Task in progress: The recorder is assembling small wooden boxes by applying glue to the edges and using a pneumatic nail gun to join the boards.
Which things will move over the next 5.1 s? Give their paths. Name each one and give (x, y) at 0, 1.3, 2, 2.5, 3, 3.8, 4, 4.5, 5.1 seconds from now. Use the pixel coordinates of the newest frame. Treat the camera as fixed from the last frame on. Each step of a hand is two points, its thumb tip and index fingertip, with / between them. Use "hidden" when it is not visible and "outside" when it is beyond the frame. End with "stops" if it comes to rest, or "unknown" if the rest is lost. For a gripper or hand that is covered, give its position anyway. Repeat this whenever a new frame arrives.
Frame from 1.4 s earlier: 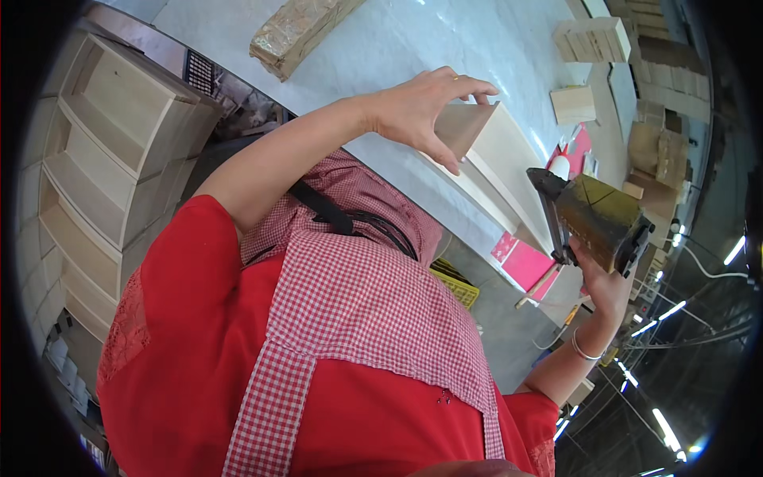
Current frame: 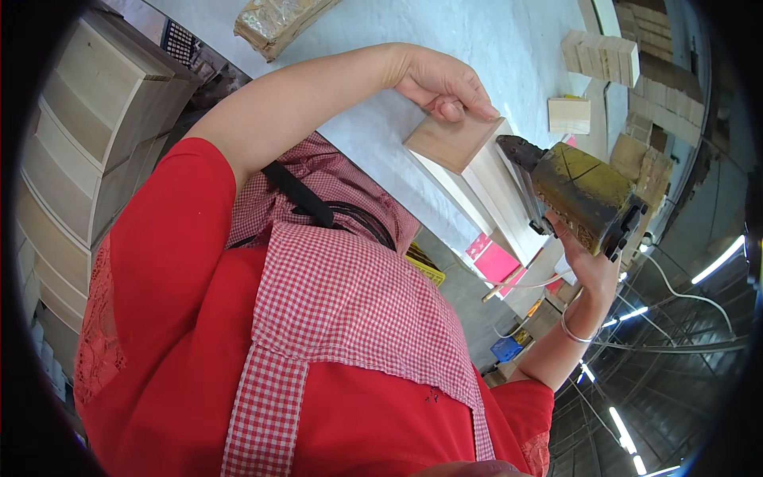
rectangular wooden box frame: (477, 181) (489, 185) (488, 185) (492, 185) (494, 186) (490, 180) stops
yellow pneumatic nail gun: (578, 197) (582, 192) (585, 192) (589, 177) (588, 170) (585, 175) (581, 174) (579, 169) (597, 201)
left hand: (496, 117)/(481, 124) (448, 175)/(501, 118) (450, 177)/(502, 118) (450, 177)/(502, 118) (453, 173)/(502, 115) (470, 116)/(471, 108) (464, 116)/(467, 111) (464, 119)/(464, 112) (447, 114)/(443, 92)
right hand: (550, 224)/(571, 198) (556, 216)/(565, 195) (559, 206)/(572, 188) (562, 203)/(581, 177) (559, 196)/(576, 174) (561, 194)/(579, 168) (557, 193)/(574, 166) (552, 188)/(567, 164) (586, 212)/(595, 207)

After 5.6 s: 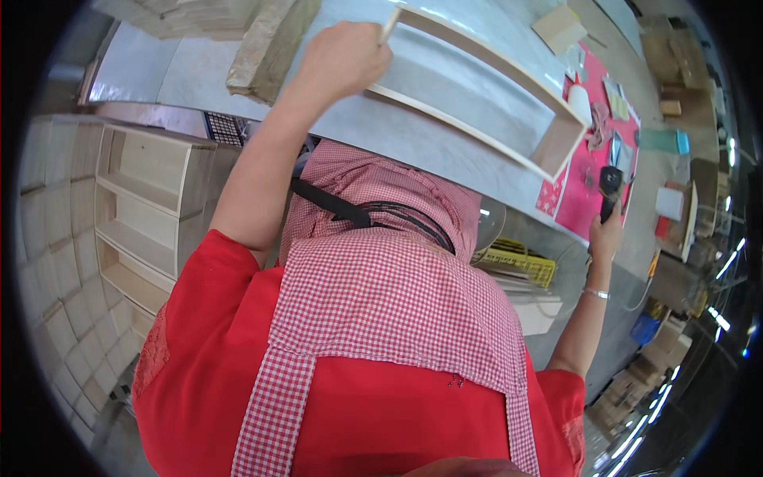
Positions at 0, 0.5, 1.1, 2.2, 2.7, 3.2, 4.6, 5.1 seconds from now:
rectangular wooden box frame: (475, 93) (460, 89) (468, 87) (465, 99) (458, 98) (476, 80) (457, 84) (457, 84)
yellow pneumatic nail gun: (610, 194) (589, 192) (594, 197) stops
white glue bottle with red nozzle: (579, 103) (579, 103) (579, 103) (579, 103) (579, 103) (579, 103) (634, 120) (462, 76)
left hand: (378, 48)/(365, 50) (376, 36)/(356, 42) (345, 55)/(355, 66) outside/(396, 33) outside/(382, 36) outside/(383, 9) (452, 131)/(457, 119) (453, 155)/(473, 135)
right hand: (602, 214)/(619, 197) (576, 197)/(597, 190) (551, 172)/(536, 162) (592, 122)/(553, 127) (581, 114)/(546, 134) (600, 117)/(563, 128) (640, 130)/(643, 133) (469, 81)/(498, 56)

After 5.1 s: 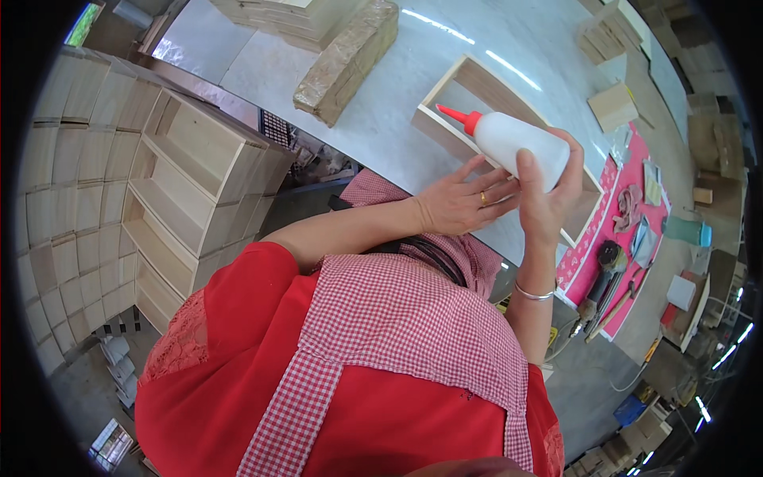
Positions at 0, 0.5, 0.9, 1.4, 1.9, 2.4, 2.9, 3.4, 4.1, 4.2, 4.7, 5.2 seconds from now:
white glue bottle with red nozzle: (515, 145) (492, 135) (503, 120) (527, 88) (563, 120) (602, 179) (624, 227) (625, 250) (605, 274) (588, 248) (493, 144) (541, 192)
left hand: (489, 213)/(511, 199) (486, 221)/(507, 209) (488, 220)/(516, 207) (492, 216)/(520, 201) (490, 215)/(518, 199) (490, 215)/(516, 200) (482, 213)/(511, 195) (480, 211)/(509, 193) (481, 216)/(510, 195) (480, 222)/(508, 202) (479, 225)/(490, 211) (476, 226)/(494, 211)
right hand: (521, 152)/(552, 133) (495, 147)/(529, 117) (503, 128)/(541, 105) (525, 88)/(557, 77) (563, 120)/(593, 114) (602, 180)/(626, 178) (624, 225)/(641, 229) (625, 247)/(641, 250) (605, 276)/(620, 272) (588, 249)/(605, 243) (495, 145)/(530, 132) (541, 192)/(570, 182)

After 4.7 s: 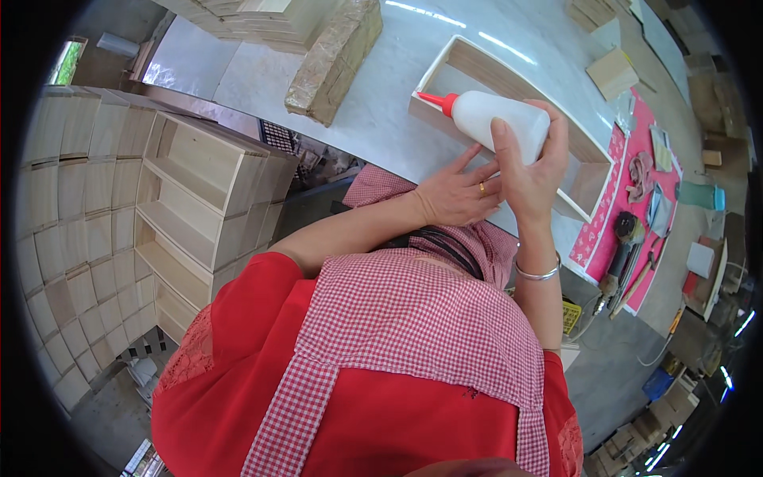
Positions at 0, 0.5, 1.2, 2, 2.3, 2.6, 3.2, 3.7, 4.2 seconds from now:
white glue bottle with red nozzle: (494, 123) (549, 168) (615, 257) (634, 229) (640, 186) (619, 157) (623, 165) stops
thin plywood panel: hidden hidden hidden hidden hidden hidden (532, 356) (571, 365) (522, 115)
left hand: (491, 209)/(501, 193) (489, 210)/(505, 193) (481, 209)/(498, 191) (475, 205)/(492, 188) (471, 209)/(488, 192) (457, 203)/(475, 186) (466, 195)/(484, 176) (468, 192)/(487, 178) (393, 121)/(385, 107)
right hand: (497, 124)/(531, 107) (550, 168)/(579, 154) (616, 254)/(635, 251) (632, 226)/(646, 229) (632, 184)/(645, 197) (621, 157)/(627, 164) (538, 340)/(531, 369) (573, 346)/(571, 377) (555, 196)/(589, 115)

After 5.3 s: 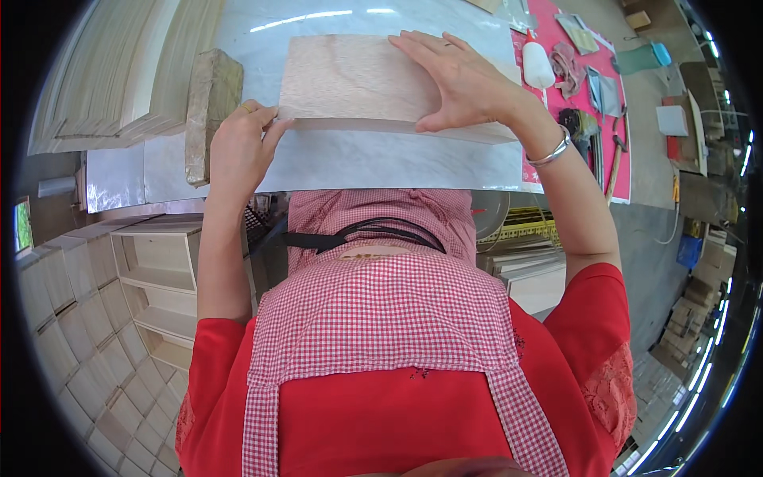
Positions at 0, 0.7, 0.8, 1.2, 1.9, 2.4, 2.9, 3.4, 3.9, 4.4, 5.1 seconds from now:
rectangular wooden box frame: (399, 117) (399, 117) (399, 117) (399, 117) (399, 117) (399, 117) (399, 117) (399, 117) (399, 117) (393, 103) (392, 105)
yellow pneumatic nail gun: (579, 136) (579, 136) (579, 136) (579, 136) (579, 136) (580, 137) (601, 143) (581, 163) (582, 162) (589, 146) (554, 153)
left hand: (287, 121)/(276, 116) (286, 129)/(275, 128) (286, 126)/(276, 123) (284, 127)/(274, 122) (275, 121)/(266, 115) (468, 121)/(467, 70) (483, 126)/(483, 76) (486, 125)/(488, 77) (485, 121)/(484, 74) (471, 118)/(464, 54) (332, 124)/(314, 69)
right hand: (425, 115)/(396, 39) (518, 149)/(521, 146) (513, 147)/(517, 144) (510, 146)/(514, 143) (513, 138)/(518, 137) (570, 158)/(596, 144) (588, 153)/(595, 156) (566, 181)/(573, 188) (566, 185)/(572, 187) (570, 165)/(576, 165) (535, 171)/(543, 171)

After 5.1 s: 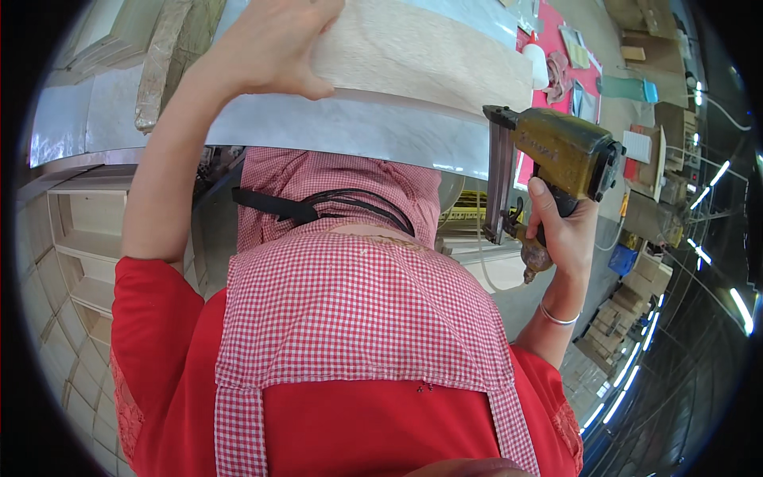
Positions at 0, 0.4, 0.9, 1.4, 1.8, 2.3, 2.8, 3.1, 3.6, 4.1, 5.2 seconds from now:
rectangular wooden box frame: (393, 74) (389, 75) (392, 75) (398, 56) (426, 58) (417, 52) (420, 38) (418, 44) (420, 73) stops
yellow pneumatic nail gun: (552, 165) (535, 151) (534, 149) (509, 133) (515, 130) (493, 126) (560, 182) (539, 203) (519, 197) (538, 192) (524, 197)
thin plywood panel: (397, 50) (393, 51) (396, 53) (407, 40) (432, 42) (422, 39) (449, 33) (442, 37) (444, 64) stops
left hand: (326, 82)/(321, 13) (342, 89)/(339, 18) (337, 88)/(328, 21) (342, 80)/(347, 20) (370, 89)/(377, 19) (347, 93)/(376, 13) (415, 122)/(407, 84) outside outside outside outside
right hand: (532, 178)/(535, 178) (517, 171)/(522, 173) (515, 169)/(520, 171) (492, 165)/(500, 157) (495, 170)/(499, 156) (476, 164)/(487, 151) (542, 199)/(554, 184) (522, 223)/(535, 206) (497, 223)/(509, 203) (515, 218)/(528, 199) (511, 217)/(525, 191)

